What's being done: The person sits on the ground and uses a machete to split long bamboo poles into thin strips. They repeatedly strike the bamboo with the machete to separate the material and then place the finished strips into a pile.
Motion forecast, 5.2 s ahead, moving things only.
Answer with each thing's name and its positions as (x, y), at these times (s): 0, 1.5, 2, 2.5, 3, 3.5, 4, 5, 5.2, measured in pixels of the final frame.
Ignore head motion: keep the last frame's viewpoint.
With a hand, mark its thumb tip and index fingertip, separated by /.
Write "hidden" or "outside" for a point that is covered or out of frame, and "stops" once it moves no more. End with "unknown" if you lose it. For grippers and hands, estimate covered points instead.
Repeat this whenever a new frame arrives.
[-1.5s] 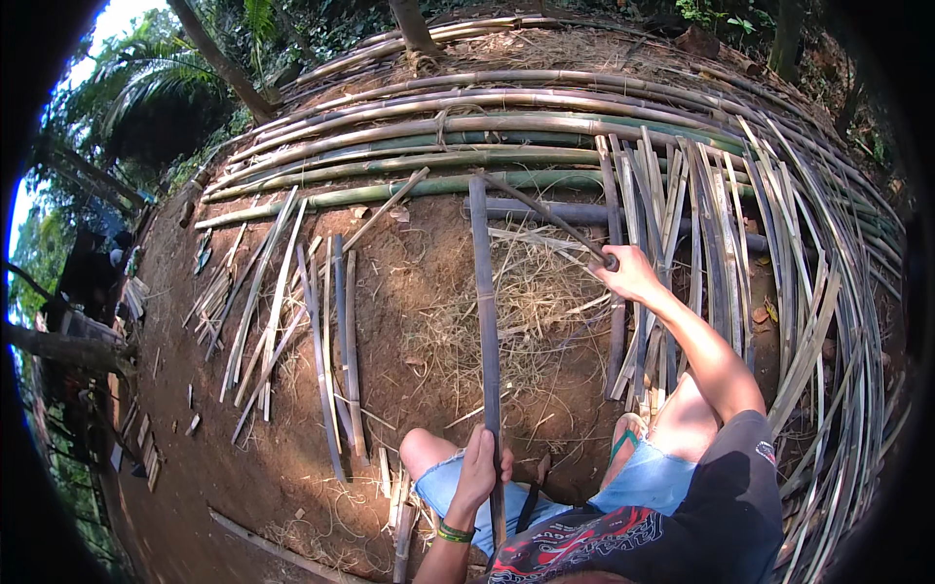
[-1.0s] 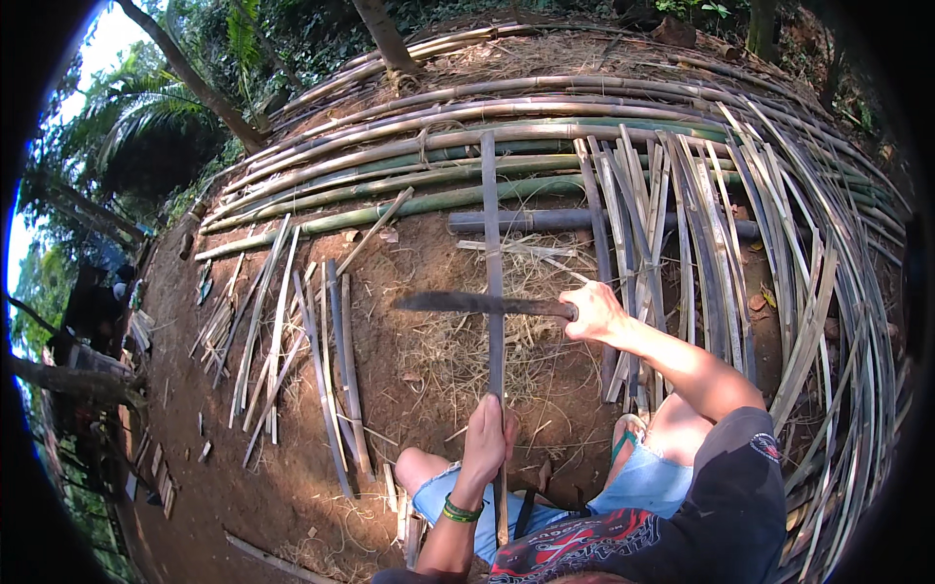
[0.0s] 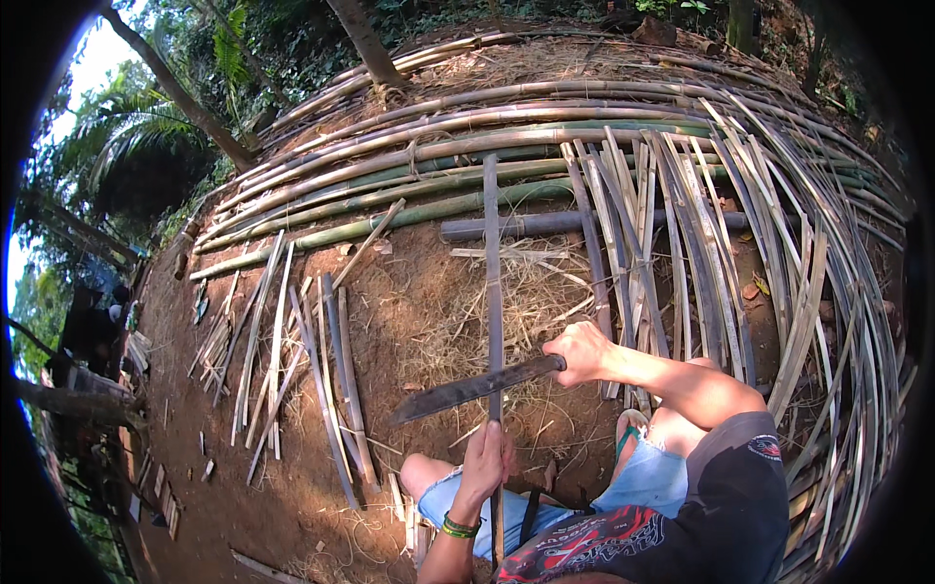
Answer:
machete: (479, 387) (531, 308) (510, 296) (612, 207) (495, 328) (546, 200) (554, 203) (581, 195) (559, 234)
dark bamboo strip: (495, 336) (508, 357) (502, 355) (506, 350) (505, 336) (524, 355) (522, 368) (507, 351) (512, 344)
left hand: (495, 425)/(504, 445) (503, 436)/(511, 453) (494, 450)/(501, 467) (500, 449)/(507, 465) (495, 384)/(507, 412) (498, 421)/(511, 457) (494, 447)/(508, 482) (506, 432)/(510, 446) (504, 421)/(510, 433)
right hand: (561, 359)/(561, 352) (605, 305)/(603, 290) (588, 318)/(588, 305) (628, 256)/(635, 260) (571, 343)/(577, 334) (609, 256)/(613, 249) (608, 270)/(615, 265) (614, 264)/(625, 266) (596, 282)/(602, 288)

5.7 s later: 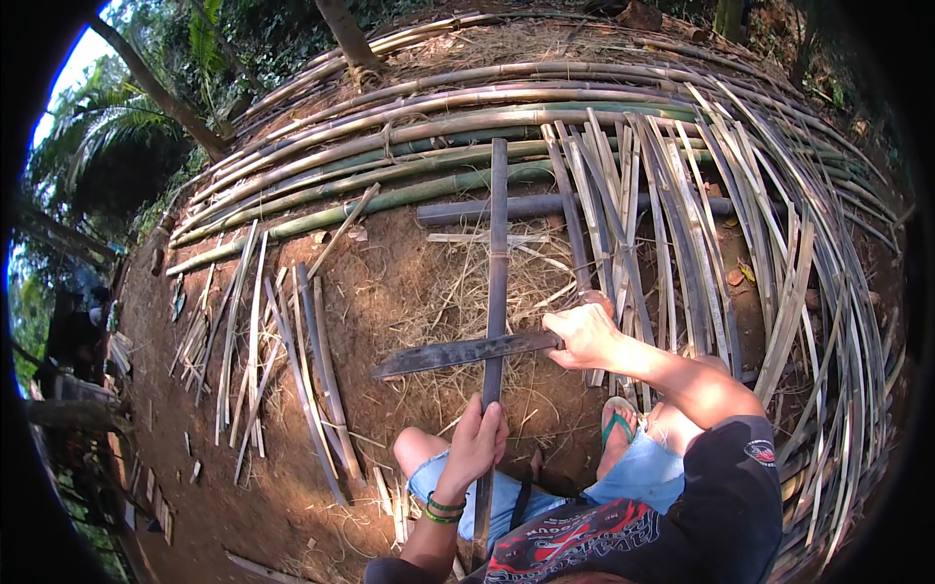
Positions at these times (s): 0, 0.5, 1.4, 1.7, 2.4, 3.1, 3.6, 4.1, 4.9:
machete: (482, 349) (523, 225) (502, 280) (496, 301) (503, 261) (562, 159) (504, 201) (575, 189) (555, 210)
dark bamboo strip: (495, 328) (505, 346) (507, 337) (509, 337) (508, 337) (370, 281) (261, 343) (466, 357) (495, 357)
left hand: (499, 407)/(501, 416) (496, 430)/(498, 440) (503, 423)/(499, 435) (507, 420)/(500, 432) (504, 419)/(496, 428) (402, 378)/(410, 386) (207, 384)/(220, 351) (401, 437)/(414, 406) (463, 443)/(463, 452)
right hand: (552, 351)/(559, 331) (582, 273)/(593, 265) (575, 306)/(583, 294) (573, 307)/(582, 290) (570, 292)/(579, 281) (597, 241)/(603, 246) (550, 286)/(556, 291) (548, 255)/(554, 263) (563, 275)/(581, 287)

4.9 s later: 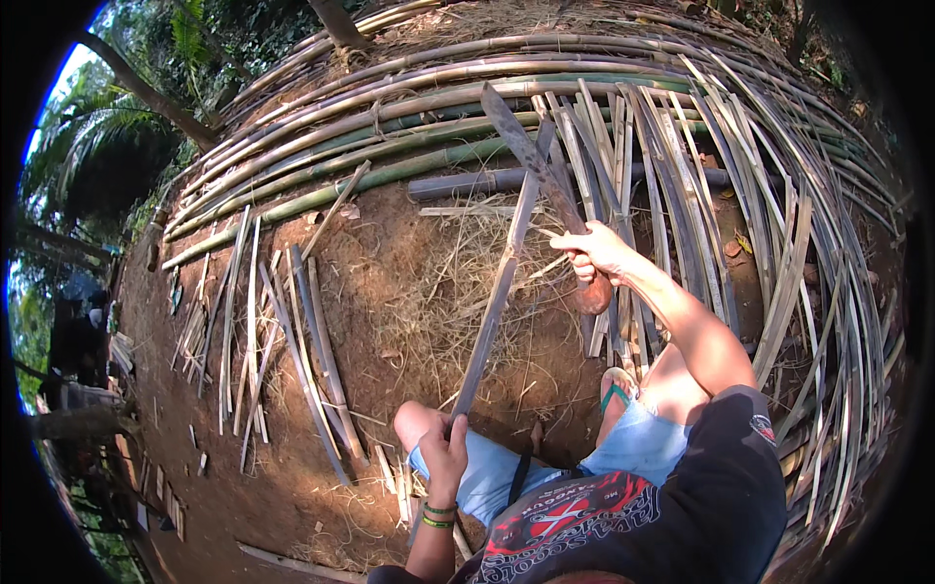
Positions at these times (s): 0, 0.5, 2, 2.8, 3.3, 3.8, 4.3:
machete: (544, 178) (526, 243) (479, 342) (592, 163) (602, 212) (536, 314) (512, 337)
dark bamboo strip: (488, 328) (483, 338) (484, 305) (450, 322) (290, 343) (337, 351) (337, 351)
left hand: (460, 417)/(459, 426) (452, 408)/(438, 423) (467, 400)/(472, 419) (437, 443)/(431, 459) (320, 376)/(310, 392) (493, 340)/(509, 353) (513, 366)/(514, 371)
right hand: (554, 244)/(572, 255) (561, 290)/(587, 287) (549, 295)/(549, 285) (616, 204)/(624, 203) (606, 255)/(613, 246) (540, 334)/(554, 317) (642, 286)/(650, 280)

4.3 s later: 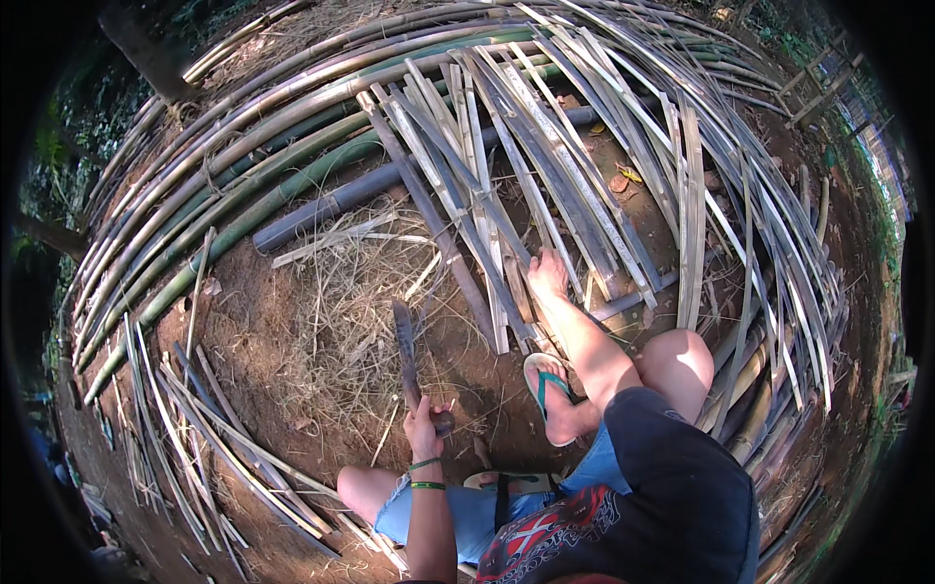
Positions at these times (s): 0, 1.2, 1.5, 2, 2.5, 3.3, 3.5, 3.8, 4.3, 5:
wide gray bamboo strip: (504, 153) (501, 161) (495, 190) stops
narrow gray bamboo strip: hidden hidden hidden (543, 164) (537, 169) (489, 166) (465, 173) (466, 194) (456, 192) (456, 192)
right hand: (530, 260)/(537, 250) (536, 248)/(543, 256) (553, 243)/(561, 244) (591, 259)/(607, 250) (589, 258)/(594, 256) (528, 262)/(538, 260) (517, 270)/(525, 267) (520, 269)/(525, 268) (590, 261)/(592, 248) (602, 251)/(604, 247)

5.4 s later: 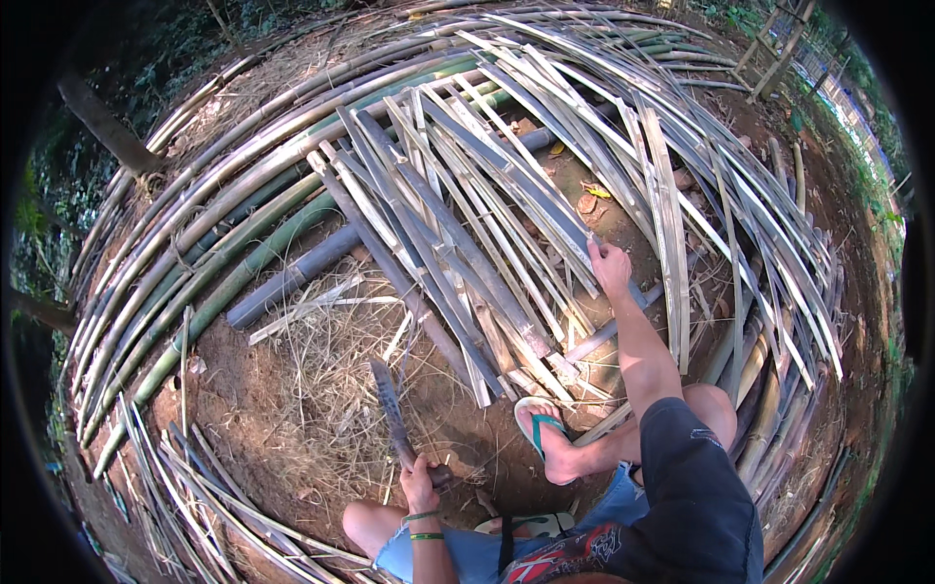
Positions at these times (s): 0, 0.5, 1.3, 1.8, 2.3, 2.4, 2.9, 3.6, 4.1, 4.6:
machete: (394, 418) (391, 416) hidden hidden (423, 438) (421, 439) (363, 422) (260, 369) (233, 381) (199, 310)
wide dark bamboo slat: (526, 182) (446, 224) (326, 386) (328, 387) (327, 415) (321, 424) (269, 429) (239, 353) (235, 372) (218, 376)
left hand: (423, 455)/(424, 457) (418, 442)/(418, 444) (395, 473)/(413, 477) (397, 475)/(414, 476) (393, 509)/(410, 516) (386, 520)/(403, 531) (383, 533)/(398, 540) (400, 488)/(400, 493) (396, 533)/(400, 537) (402, 526)/(404, 530)
right hand: (592, 245)/(599, 252) (476, 357)/(491, 372) (418, 460)/(429, 460) (405, 458)/(408, 468) (414, 450)/(430, 464) (409, 454)/(433, 467) (397, 484)/(416, 480) (310, 463)/(320, 442) (315, 406)/(329, 384) (256, 393)/(272, 384)

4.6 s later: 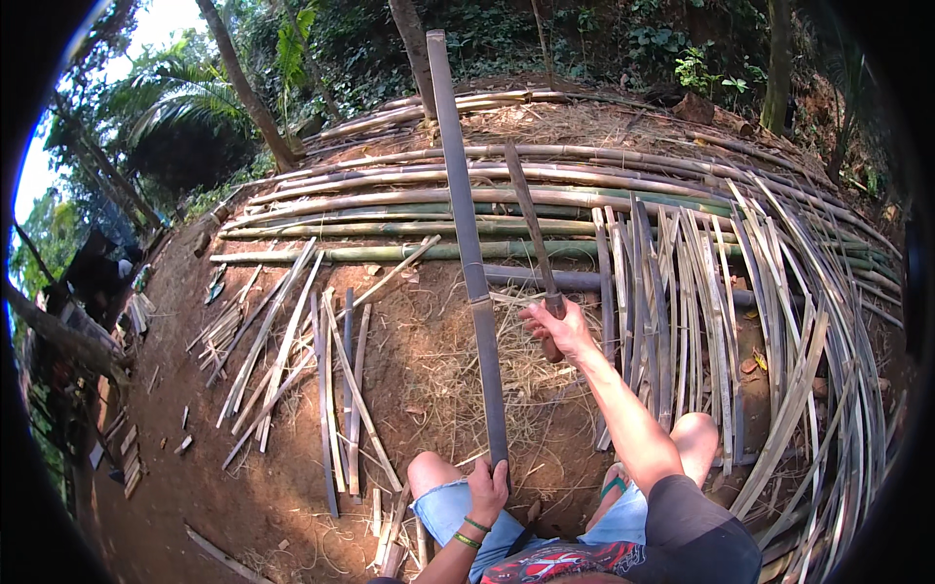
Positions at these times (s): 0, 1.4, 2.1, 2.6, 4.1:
machete: (536, 241) (500, 269) (414, 162) (413, 160) (432, 253)
wide dark bamboo slat: (476, 285) (426, 261) (421, 266) (425, 259) (427, 273)
left hand: (502, 462)/(496, 468) (312, 90)/(332, 108) (392, 229)/(380, 222) (406, 223)/(393, 215) (404, 240)/(387, 239)
right hand: (533, 304)/(536, 310) (513, 360)/(520, 351) (519, 344)/(496, 330) (509, 335)/(494, 326) (482, 361)/(494, 368)

